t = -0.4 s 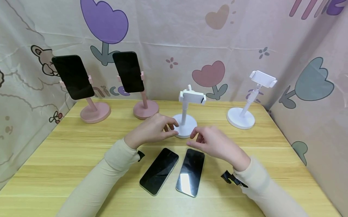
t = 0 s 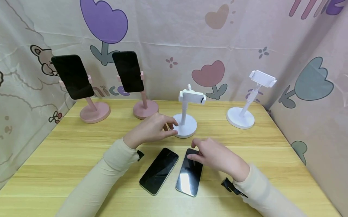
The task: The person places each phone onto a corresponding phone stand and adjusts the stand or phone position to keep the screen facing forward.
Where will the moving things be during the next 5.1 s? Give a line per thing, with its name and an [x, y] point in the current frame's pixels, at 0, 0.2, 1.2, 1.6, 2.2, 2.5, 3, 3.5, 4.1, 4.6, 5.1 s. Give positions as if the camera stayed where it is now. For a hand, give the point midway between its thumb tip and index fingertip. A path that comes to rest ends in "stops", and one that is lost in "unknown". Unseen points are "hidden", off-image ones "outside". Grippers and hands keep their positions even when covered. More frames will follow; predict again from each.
light green smartphone: [190, 172] [190, 172] [190, 173] [190, 173] [196, 173] [199, 174] [199, 173] [199, 174] [202, 171] [206, 168] [206, 167]
right hand: [187, 154] [187, 157] [180, 165] [180, 164] [181, 168] [182, 166] [189, 162] [187, 165] [189, 165] [194, 163] [198, 169]

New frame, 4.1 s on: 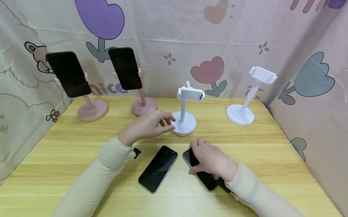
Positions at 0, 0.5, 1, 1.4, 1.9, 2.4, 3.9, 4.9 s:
light green smartphone: [201, 169] [205, 166] [206, 165] [208, 162] [209, 162] [199, 156] [200, 125] [212, 114]
left hand: [171, 127] [172, 124] [171, 123] [171, 123] [171, 123] [169, 119] [172, 96] [178, 95]
right hand: [188, 163] [193, 161] [198, 167] [198, 165] [196, 163] [187, 153] [197, 121] [212, 107]

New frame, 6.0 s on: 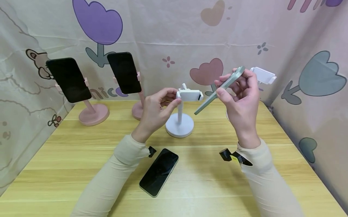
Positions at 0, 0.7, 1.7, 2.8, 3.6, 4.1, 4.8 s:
light green smartphone: [220, 90] [214, 78] [207, 83] [211, 77] [207, 76] [204, 75] [198, 76]
right hand: [223, 79] [219, 68] [209, 74] [215, 65] unknown

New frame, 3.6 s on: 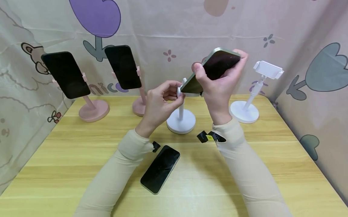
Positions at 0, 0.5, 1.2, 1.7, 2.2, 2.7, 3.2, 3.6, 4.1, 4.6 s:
light green smartphone: [211, 71] [208, 70] [201, 71] [199, 70] [196, 75] [196, 75] [196, 76] [198, 79] [192, 87] [192, 90]

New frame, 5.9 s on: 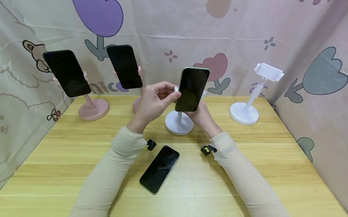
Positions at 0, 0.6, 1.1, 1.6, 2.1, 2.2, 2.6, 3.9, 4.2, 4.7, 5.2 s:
white phone stand: [179, 113] [180, 112] [180, 110] [179, 105] [181, 101] [181, 101] [181, 101] [184, 101] stops
light green smartphone: [192, 89] [191, 89] [189, 86] [188, 80] [190, 76] stops
left hand: [176, 93] [175, 91] [174, 88] [170, 85] [173, 89] [173, 89] [174, 90] [177, 98] [178, 100] [180, 104] [180, 105]
right hand: [180, 104] [179, 104] [178, 102] [177, 95] [179, 90] [179, 90] [180, 89] [189, 93] [201, 91] [230, 89] [259, 91]

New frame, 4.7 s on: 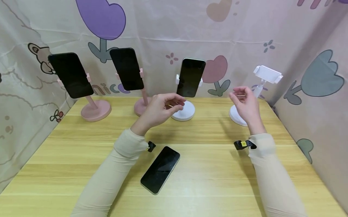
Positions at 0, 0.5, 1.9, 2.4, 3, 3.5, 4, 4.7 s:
white phone stand: [256, 95] [256, 95] [248, 102] [241, 106] [231, 111] [224, 113] [219, 115] [213, 116]
left hand: [181, 105] [181, 106] [182, 107] [182, 108] [182, 109] [183, 109] [184, 111] [184, 113]
right hand: [230, 91] [258, 92] [246, 97] [236, 102] [227, 106] [220, 108] [215, 108] [209, 108]

